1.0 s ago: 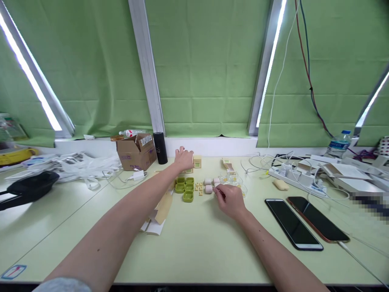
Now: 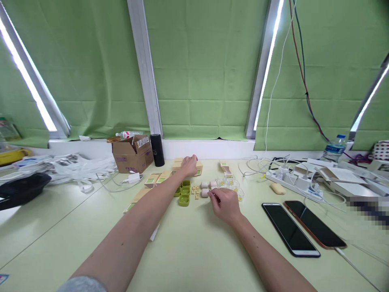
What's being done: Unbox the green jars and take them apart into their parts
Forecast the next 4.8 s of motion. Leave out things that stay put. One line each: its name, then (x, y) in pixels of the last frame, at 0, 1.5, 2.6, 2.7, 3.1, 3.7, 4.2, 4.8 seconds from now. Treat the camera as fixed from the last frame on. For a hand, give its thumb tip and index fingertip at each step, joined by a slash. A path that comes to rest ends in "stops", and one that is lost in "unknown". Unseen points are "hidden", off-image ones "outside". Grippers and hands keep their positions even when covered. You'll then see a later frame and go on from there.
tan cardboard box with green label: (198, 168) (193, 194) (194, 193) stops
left hand: (196, 170)/(198, 162) (195, 198)/(195, 185) (187, 200)/(196, 197) (188, 200)/(196, 196) (189, 202)/(198, 195) (188, 203)/(197, 194) (190, 205)/(199, 194) (190, 202)/(198, 183)
right hand: (212, 193)/(214, 201) (204, 206)/(207, 181) (207, 202)/(204, 185) (207, 201)/(204, 185) (206, 202)/(203, 184) (209, 198)/(208, 183) (212, 190)/(216, 177) (213, 197)/(203, 191)

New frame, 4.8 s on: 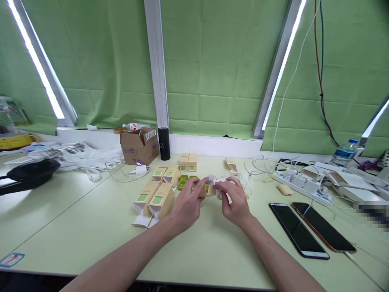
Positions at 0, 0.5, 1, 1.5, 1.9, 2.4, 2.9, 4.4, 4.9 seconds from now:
tan cardboard box with green label: (208, 188) (205, 188) (203, 187) (202, 180) (194, 172) (195, 173) (208, 182) (210, 181) (213, 179)
green jar lid: hidden hidden (212, 187) (225, 184) (211, 201) (208, 209) stops
clear plastic jar base: hidden hidden hidden (217, 187) (209, 210) (207, 218) stops
left hand: (199, 197)/(208, 178) (197, 195)/(208, 179) (193, 192)/(211, 179) (192, 188)/(200, 171) (190, 175)/(186, 168) (191, 179)/(194, 173) (198, 181)/(201, 178) (204, 191)/(203, 181) (199, 200)/(203, 180)
right hand: (224, 192)/(215, 186) (214, 191)/(212, 191) (216, 184)/(217, 188) (228, 178)/(228, 180) (212, 194)/(215, 197) (210, 204)/(209, 204) (211, 190)/(207, 190) (212, 188)/(210, 183) (215, 184)/(213, 185)

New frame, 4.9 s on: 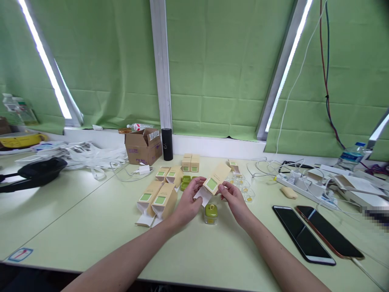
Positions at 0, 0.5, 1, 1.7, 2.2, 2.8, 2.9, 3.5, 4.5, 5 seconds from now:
tan cardboard box with green label: (216, 180) (215, 180) (214, 182) (220, 186) (219, 191) (215, 188) (217, 189) (214, 162) (223, 164) (226, 167)
left hand: (202, 200)/(206, 181) (208, 192)/(207, 181) (207, 190)/(206, 184) (203, 186)/(203, 180) (209, 190)/(209, 193) (198, 186)/(200, 184) (199, 187)/(201, 186) (198, 171)/(195, 174) (221, 163)/(218, 162) (228, 163)/(225, 161)
right hand: (218, 185)/(215, 187) (218, 186)/(214, 185) (219, 186)/(213, 189) (225, 181)/(219, 182) (221, 184)/(218, 187) stops

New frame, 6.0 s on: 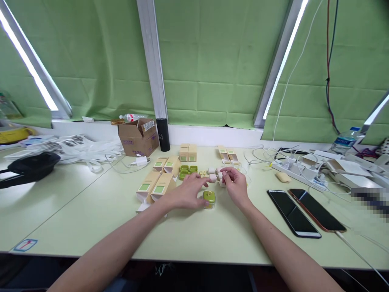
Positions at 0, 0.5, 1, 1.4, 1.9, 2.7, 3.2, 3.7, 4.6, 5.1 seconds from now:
green jar lid: (209, 196) (203, 174) (204, 176) (208, 174) (215, 169) (206, 176) (204, 175) (207, 183) (207, 189) (205, 189)
clear plastic jar base: (209, 204) (206, 180) (209, 180) (210, 180) (218, 175) (210, 181) (204, 181) (201, 184) (207, 196) (205, 197)
left hand: (209, 205)/(215, 185) (206, 175)/(204, 179) (206, 177)/(203, 178) (201, 178)/(203, 172) (199, 178)/(203, 174) (211, 183)/(211, 179) (209, 184)/(204, 173) (208, 192)/(205, 180) (206, 186)/(208, 183) (206, 186)/(207, 188)
right hand: (222, 171)/(220, 172) (212, 186)/(210, 174) (203, 188)/(209, 174) (208, 183)/(210, 170) (223, 170)/(217, 170) (212, 185)/(210, 173) (221, 177)/(221, 168) (214, 183)/(210, 183) (210, 190)/(205, 185) (205, 197)/(204, 180)

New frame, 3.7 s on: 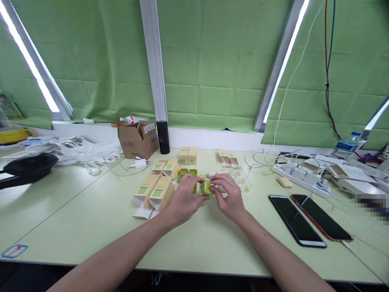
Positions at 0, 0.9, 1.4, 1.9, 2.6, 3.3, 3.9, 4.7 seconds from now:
green jar lid: (207, 187) (207, 194) (205, 194) (196, 181) (192, 176) (194, 177) (194, 177) (200, 183)
clear plastic jar base: (201, 188) (207, 201) (205, 202) (207, 189) (228, 169) (240, 183) (236, 186) (237, 187)
white cylindrical jar insert: hidden hidden hidden (201, 187) (198, 178) (199, 180) (199, 181) (205, 186)
left hand: (208, 197)/(205, 184) (206, 190)/(209, 187) (206, 190)/(208, 193) (194, 174)/(193, 178) (191, 170)/(188, 175) (194, 171)/(190, 176) (194, 171)/(191, 176) (200, 181)/(197, 184)
right hand: (215, 187)/(210, 187) (210, 195)/(205, 189) (205, 202)/(204, 184) (207, 196)/(207, 179) (231, 176)/(227, 175) (241, 185)/(236, 188) (239, 189)/(235, 187) (207, 192)/(205, 175)

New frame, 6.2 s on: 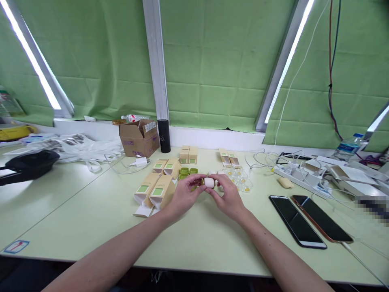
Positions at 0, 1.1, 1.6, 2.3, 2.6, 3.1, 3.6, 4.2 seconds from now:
green jar lid: (204, 182) (202, 183) (200, 185) (205, 182) (206, 181) (202, 176) (200, 175) (199, 174)
white cylindrical jar insert: (209, 182) (207, 186) (206, 185) (211, 181) (213, 180) (230, 170) (226, 171) (219, 178)
left hand: (209, 186)/(209, 178) (202, 188)/(207, 178) (201, 187)/(207, 179) (206, 188)/(208, 177) (206, 186)/(207, 175) (200, 181)/(200, 171) (199, 180)/(197, 169) (197, 179)/(196, 168)
right hand: (208, 188)/(208, 179) (209, 190)/(204, 178) (209, 188)/(203, 180) (212, 185)/(209, 178) (213, 182)/(210, 177) (235, 168)/(227, 169) (231, 171)/(225, 165) (221, 183)/(221, 172)

